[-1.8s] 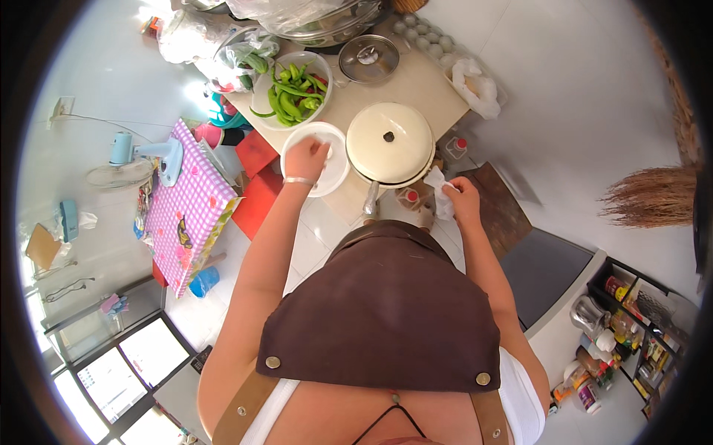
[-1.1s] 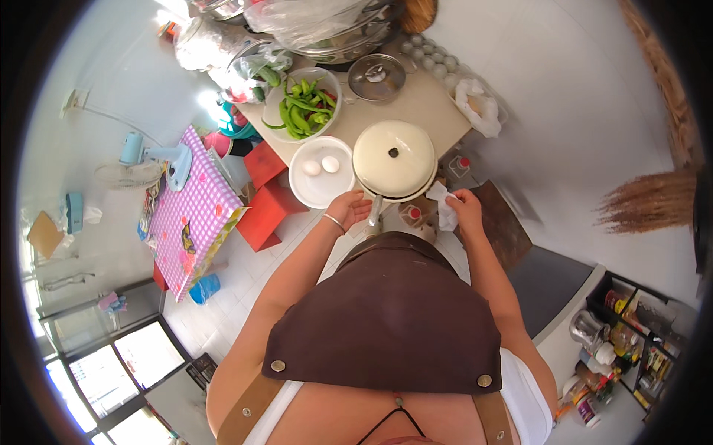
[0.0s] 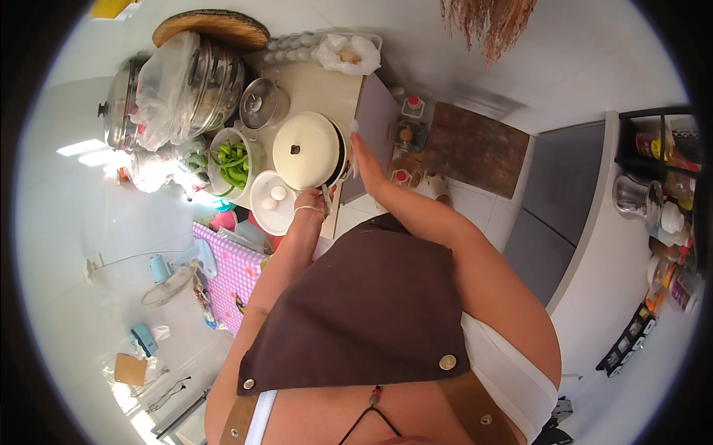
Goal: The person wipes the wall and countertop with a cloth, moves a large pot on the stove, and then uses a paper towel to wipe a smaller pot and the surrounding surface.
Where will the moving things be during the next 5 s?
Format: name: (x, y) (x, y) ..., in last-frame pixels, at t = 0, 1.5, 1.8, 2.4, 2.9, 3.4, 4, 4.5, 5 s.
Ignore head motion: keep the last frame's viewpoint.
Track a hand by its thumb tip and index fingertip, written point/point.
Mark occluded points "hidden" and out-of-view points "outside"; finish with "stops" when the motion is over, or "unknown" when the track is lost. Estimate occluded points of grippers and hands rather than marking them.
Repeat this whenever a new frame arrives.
white paper towel: (353, 156) (393, 132) (348, 108) (312, 89) (305, 77) (311, 100) (310, 107) (302, 106) (309, 98)
cream pot with lid and long handle: (310, 151) (316, 148) (328, 172) (341, 181) (342, 184) (315, 177) stops
small steel pot with glass lid: (263, 103) (263, 103) (263, 103) (263, 103) (263, 103) (263, 103) (272, 104) (238, 132) (231, 178)
left hand: (316, 187)/(325, 183) (323, 188)/(323, 176) (331, 216)/(324, 197) (337, 224)/(330, 206) (334, 230)/(335, 214) (263, 151)/(273, 148) (282, 134)/(284, 128) (247, 171)/(253, 163) (245, 224)/(247, 209)
right hand: (356, 143)/(352, 134) (395, 140)/(391, 120) (355, 128)/(340, 113) (328, 115)/(320, 92) (315, 98)/(305, 80) (332, 117)/(317, 107) (324, 118)/(314, 119) (308, 129)/(310, 128) (319, 114)/(321, 112)

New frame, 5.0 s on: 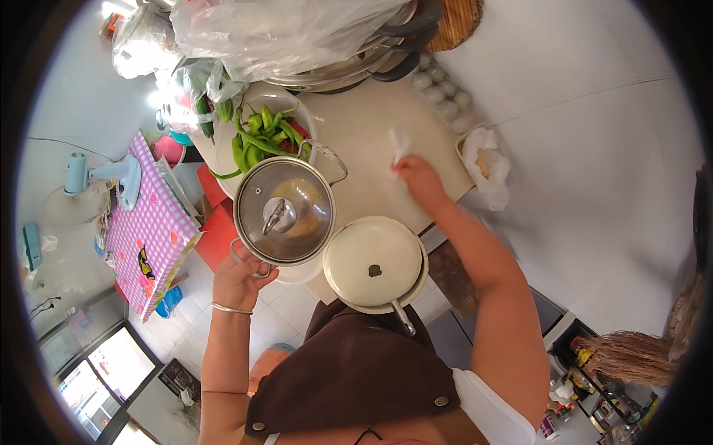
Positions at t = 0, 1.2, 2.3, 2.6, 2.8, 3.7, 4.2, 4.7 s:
white paper towel: (399, 146) (385, 93) (387, 136) (403, 86) (426, 120) (438, 142) stops
small steel pot with glass lid: (283, 211) (253, 217) (265, 208) (286, 207) (291, 209) (289, 213) (289, 220) (288, 219)
left hand: (256, 267)/(261, 242) (240, 272)/(247, 253) (247, 264)/(248, 252) (257, 262)/(262, 246) (261, 260)/(267, 244) (256, 265)/(263, 239) (256, 270)/(263, 244) (255, 269)/(262, 245)
right hand: (396, 173)/(398, 171) (387, 103)/(384, 101) (399, 165)/(384, 153) (404, 112)/(398, 95) (419, 150)/(416, 131) (424, 173)/(431, 154) stops

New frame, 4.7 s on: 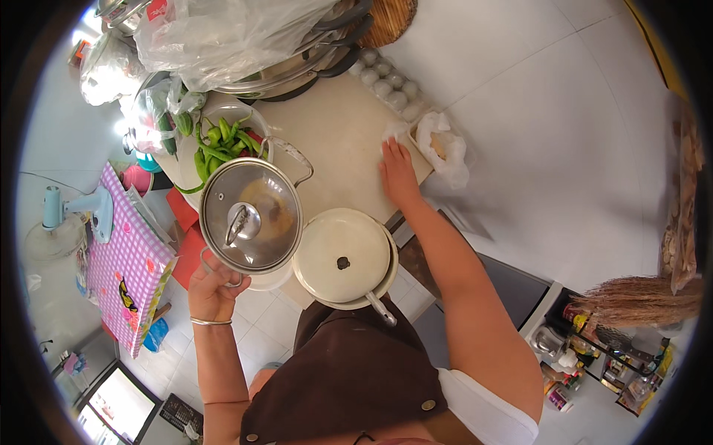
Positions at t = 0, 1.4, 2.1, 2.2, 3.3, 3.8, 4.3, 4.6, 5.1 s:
white paper towel: (394, 132) (337, 143) (417, 156) (415, 150) (470, 187) (424, 202) (441, 224) (426, 208) (370, 267)
small steel pot with glass lid: (251, 216) (244, 201) (267, 199) (268, 199) (360, 197) (378, 219) (395, 239) (398, 239) (404, 246)
left hand: (226, 274)/(231, 249) (221, 264)/(226, 240) (236, 258)/(245, 237) (237, 257)/(247, 237) (318, 256)/(328, 237) (332, 273)/(343, 254) (343, 278)/(351, 266) (344, 274)/(353, 265) (351, 277)/(360, 265)
right hand: (381, 167)/(387, 147) (348, 184)/(338, 163) (405, 186)/(411, 163) (404, 181)/(411, 158) (484, 195)/(487, 174) (436, 219)/(424, 205) (449, 233)/(433, 225) (425, 196)/(423, 194) (375, 257)/(376, 256)

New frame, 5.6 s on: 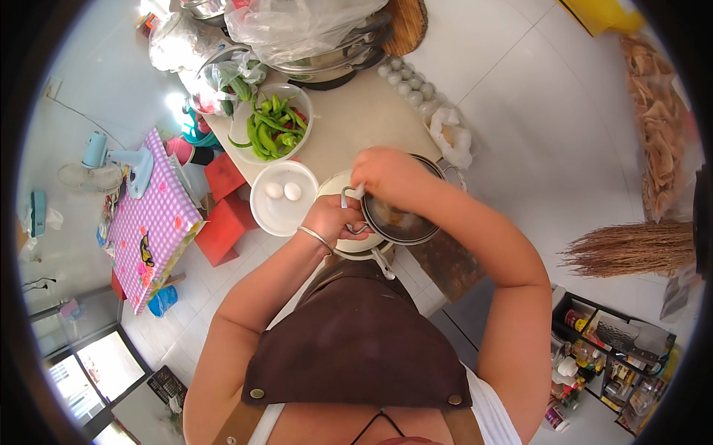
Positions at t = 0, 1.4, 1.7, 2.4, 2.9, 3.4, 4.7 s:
white paper towel: (358, 191) (411, 173) (414, 162) (419, 137) hidden hidden (429, 153)
small steel pot with glass lid: (404, 199) (383, 170) (390, 160) (385, 130) (384, 117) (391, 141) (365, 106)
left hand: (358, 217)/(365, 210) (342, 199)/(350, 191) (345, 193)/(349, 185) (333, 162)/(345, 154) (340, 154)/(349, 146) (348, 179)/(358, 171) (340, 133)/(347, 127)
right hand: (370, 184)/(364, 184) (410, 191)/(410, 184) (351, 190)/(348, 180) (422, 137)/(425, 128) (416, 137)/(420, 118) (453, 144)/(416, 126) (447, 150)/(423, 146)

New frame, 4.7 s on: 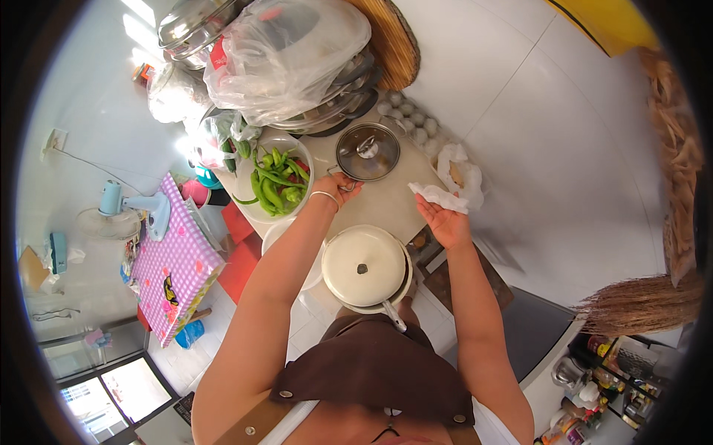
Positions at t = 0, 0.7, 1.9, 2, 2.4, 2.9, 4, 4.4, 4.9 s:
white paper towel: (438, 197) (415, 158) (469, 233) (463, 231) (447, 237) (435, 237) (378, 236) (356, 178) (372, 191)
cream pot with lid and long handle: (367, 268) (367, 268) (405, 200) (406, 193) (413, 188) stops
white plastic bowl with two eggs: (290, 251) (290, 251) (290, 251) (290, 251) (290, 251) (290, 251) (297, 253) (284, 273) (252, 290)
left hand: (346, 182)/(353, 174) (323, 213)/(325, 211) (382, 234)/(383, 229) (381, 227)/(382, 223) (374, 199)/(367, 188) (413, 186)/(417, 181) (304, 283)/(310, 284) (282, 302)/(287, 300) (256, 318)/(260, 313)
right hand: (457, 191)/(431, 190) (406, 183)/(412, 160) (477, 233)/(475, 222) (471, 233)/(469, 220) (452, 236)/(451, 222) (438, 232)/(439, 217) (358, 275)/(366, 243) (333, 211)/(344, 183) (355, 225)/(363, 195)

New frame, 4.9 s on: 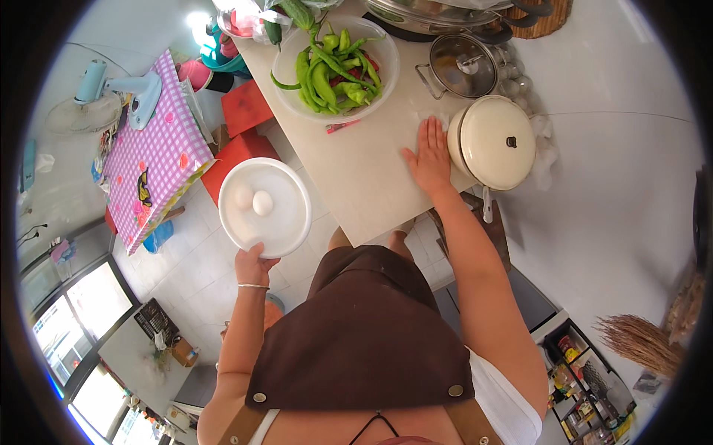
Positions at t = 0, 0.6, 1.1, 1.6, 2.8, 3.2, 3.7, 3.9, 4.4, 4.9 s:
white paper towel: (439, 120) (440, 176) (391, 222) (345, 209) (440, 254) (451, 333) (371, 365) (338, 376) (283, 397) (288, 433)
white plastic bowl with two eggs: (265, 208) (378, 169) (403, 163) (403, 163) (403, 163) (403, 163) (403, 163) (403, 163) hidden hidden
left hand: (259, 242)/(262, 234) (349, 194)/(350, 189) (340, 151)/(336, 152) (326, 112)/(319, 112) (289, 217)/(291, 215) (362, 222)/(363, 222) (408, 223)/(404, 223) (412, 243)/(407, 242) (377, 272)/(374, 266) (377, 327)/(376, 322)
right hand: (405, 150)/(427, 121) (435, 199)/(434, 177) (400, 242)/(387, 225) (367, 231)/(346, 215) (439, 270)/(451, 245) (443, 345)/(461, 330) (366, 368)/(372, 368) (331, 379)/(336, 381) (277, 398)/(278, 398) (269, 413)/(274, 412)

